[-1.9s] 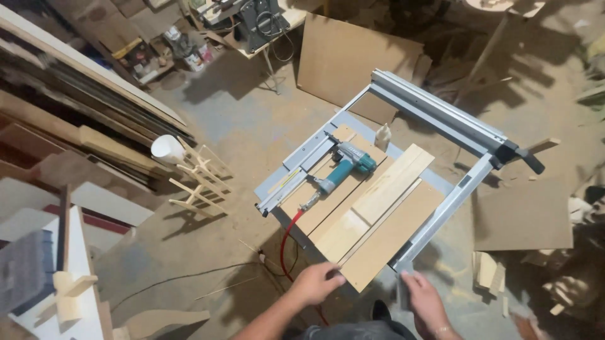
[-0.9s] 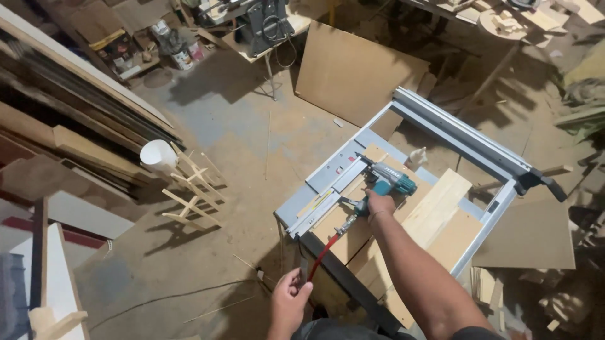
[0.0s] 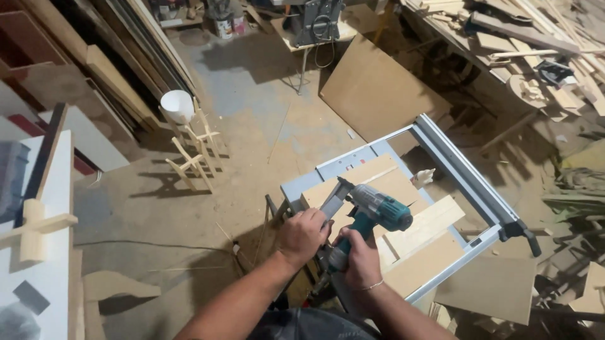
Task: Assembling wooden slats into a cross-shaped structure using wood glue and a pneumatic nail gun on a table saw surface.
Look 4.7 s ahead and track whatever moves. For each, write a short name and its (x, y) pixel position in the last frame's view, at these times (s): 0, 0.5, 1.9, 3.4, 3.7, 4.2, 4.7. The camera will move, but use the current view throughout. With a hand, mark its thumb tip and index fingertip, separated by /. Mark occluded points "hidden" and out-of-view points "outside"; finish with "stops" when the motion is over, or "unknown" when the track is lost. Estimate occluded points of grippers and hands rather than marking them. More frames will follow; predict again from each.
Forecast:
teal pneumatic nail gun: (363, 217) (362, 228) (367, 217) (370, 212) (372, 214) (379, 224) (369, 245)
left hand: (329, 223)/(323, 222) (327, 233)/(327, 240) (286, 295)/(272, 280) (310, 278)/(299, 261) (315, 271)/(301, 252) (318, 273)/(316, 232) (342, 220)/(329, 234)
right hand: (341, 231)/(341, 232) (345, 241)/(345, 240) (364, 223)/(365, 223) (362, 223)/(357, 227) (361, 225)/(354, 233) (387, 237)/(366, 220) (356, 256)/(347, 269)

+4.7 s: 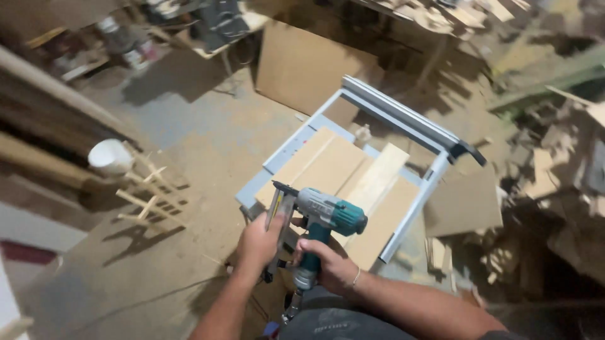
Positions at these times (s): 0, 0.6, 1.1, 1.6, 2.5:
teal pneumatic nail gun: (315, 225) (422, 204) (535, 207) (551, 175) (411, 175)
wide notched pine board: (374, 184) (374, 184) (374, 184) (390, 181) (325, 180)
left hand: (282, 212)/(279, 229) (316, 279)/(323, 293) (322, 251)/(318, 259) (368, 229)/(340, 212) (305, 229)/(279, 212)
right hand: (301, 241)/(299, 257) (421, 208)/(407, 195) (541, 210)/(522, 225) (533, 180)/(528, 188) (401, 207)/(393, 177)

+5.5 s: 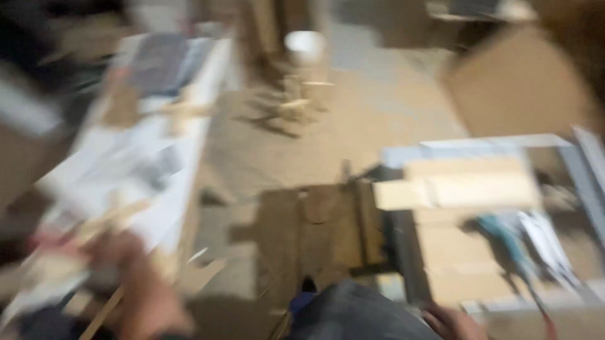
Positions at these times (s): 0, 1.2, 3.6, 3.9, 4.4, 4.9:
wooden cross assembly: (115, 215) (507, 274) (131, 229) stops
notched wooden slat: hidden outside (94, 338) outside (581, 336) outside
notched wooden slat: hidden outside outside outside (591, 331) outside
left hand: (94, 241)/(89, 245) (492, 272)/(480, 246) (101, 338)/outside outside (409, 256)/(410, 257) (494, 249)/(506, 263)
right hand: (421, 318)/(422, 319) (529, 287)/(520, 267) (397, 260)/(391, 252) (413, 278)/(406, 263) (473, 301)/(482, 264) (515, 299)/(524, 283)

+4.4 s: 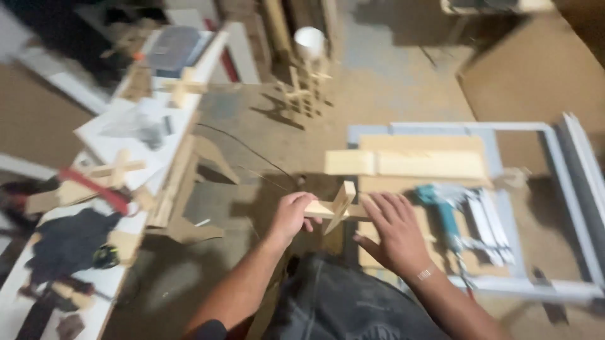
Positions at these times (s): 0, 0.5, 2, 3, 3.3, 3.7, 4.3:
notched wooden slat: (333, 211) (455, 225) (346, 184) (331, 170) (351, 167) (373, 204) (382, 210)
notched wooden slat: (340, 207) (435, 235) (379, 212) (368, 202) (386, 201) (379, 224) (382, 227)
left hand: (310, 197)/(316, 201) (383, 193)/(402, 212) (362, 224)/(357, 214) (348, 218)/(344, 209) (361, 221)/(356, 177) (381, 239)/(373, 220) (385, 237)/(376, 222)
right hand: (356, 238)/(363, 203) (410, 250)/(425, 237) (382, 237)/(373, 244) (364, 227)/(360, 238) (387, 209)/(382, 235) (387, 215)/(388, 231) (389, 214)/(391, 232)

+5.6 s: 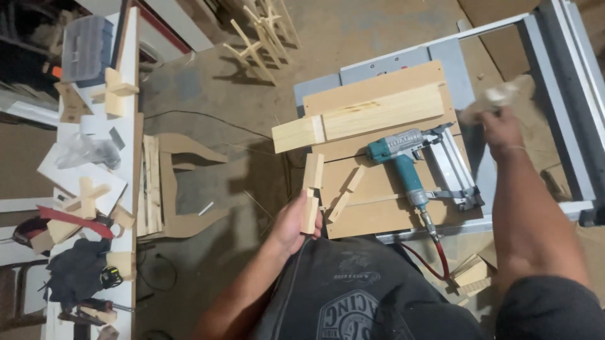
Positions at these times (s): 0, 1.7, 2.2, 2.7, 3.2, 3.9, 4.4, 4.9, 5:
notched wooden slat: (312, 193) (276, 216) (280, 227) (275, 230) (281, 230) (284, 232) (287, 229) (284, 221) (284, 219)
white glue bottle: (493, 101) (324, 293) (297, 295) (326, 288) (314, 290) (294, 291) (316, 294) (287, 295) (284, 299)
left hand: (304, 190)/(321, 210) (303, 240)/(313, 226) (307, 257)/(320, 236) (301, 259)/(318, 242) (306, 261)/(322, 244) (305, 266)/(318, 235) (307, 265)/(319, 230) (303, 241)/(321, 235) (304, 239)/(325, 231)
right hand: (483, 115)/(490, 104) (360, 298)/(385, 238) (347, 305)/(345, 257) (370, 295)/(356, 259) (361, 308)/(350, 257) (345, 293)/(348, 253) (362, 305)/(359, 255) (334, 268)/(326, 274) (335, 266)/(323, 278)

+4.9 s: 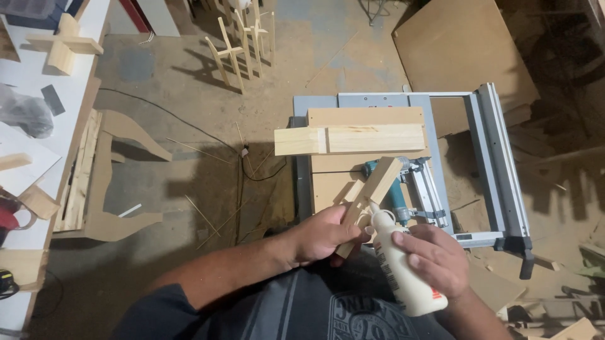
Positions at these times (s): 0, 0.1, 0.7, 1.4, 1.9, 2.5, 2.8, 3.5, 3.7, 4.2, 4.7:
notched wooden slat: (368, 203) (367, 202) (369, 203) (338, 177) stops
notched wooden slat: (352, 193) (352, 193) (352, 193) (352, 193) (364, 198) (405, 201) (412, 205) (404, 201) (407, 201) (412, 202) (406, 206)
white glue bottle: (406, 264) (405, 268) (412, 266) (484, 246) (469, 249) (443, 257) (422, 262) (412, 274) (409, 274) (403, 274) (396, 278)
left hand: (365, 228)/(367, 227) (366, 227)/(370, 224) (366, 231)/(369, 222) (334, 189)/(320, 189) (350, 217)/(334, 211) (365, 230)/(350, 216) (372, 234)/(351, 220) (372, 232)/(353, 219) (370, 233)/(355, 222) (365, 237)/(372, 204) (365, 237)/(373, 214)
right hand: (396, 254)/(407, 255) (397, 252)/(406, 258) (394, 265)/(416, 254) (487, 250)/(489, 232) (470, 251)/(476, 237) (438, 264)/(448, 239) (411, 273)/(429, 243) (400, 273)/(419, 259) (394, 274)/(416, 260) (383, 274)/(408, 265) (386, 275)/(404, 271)

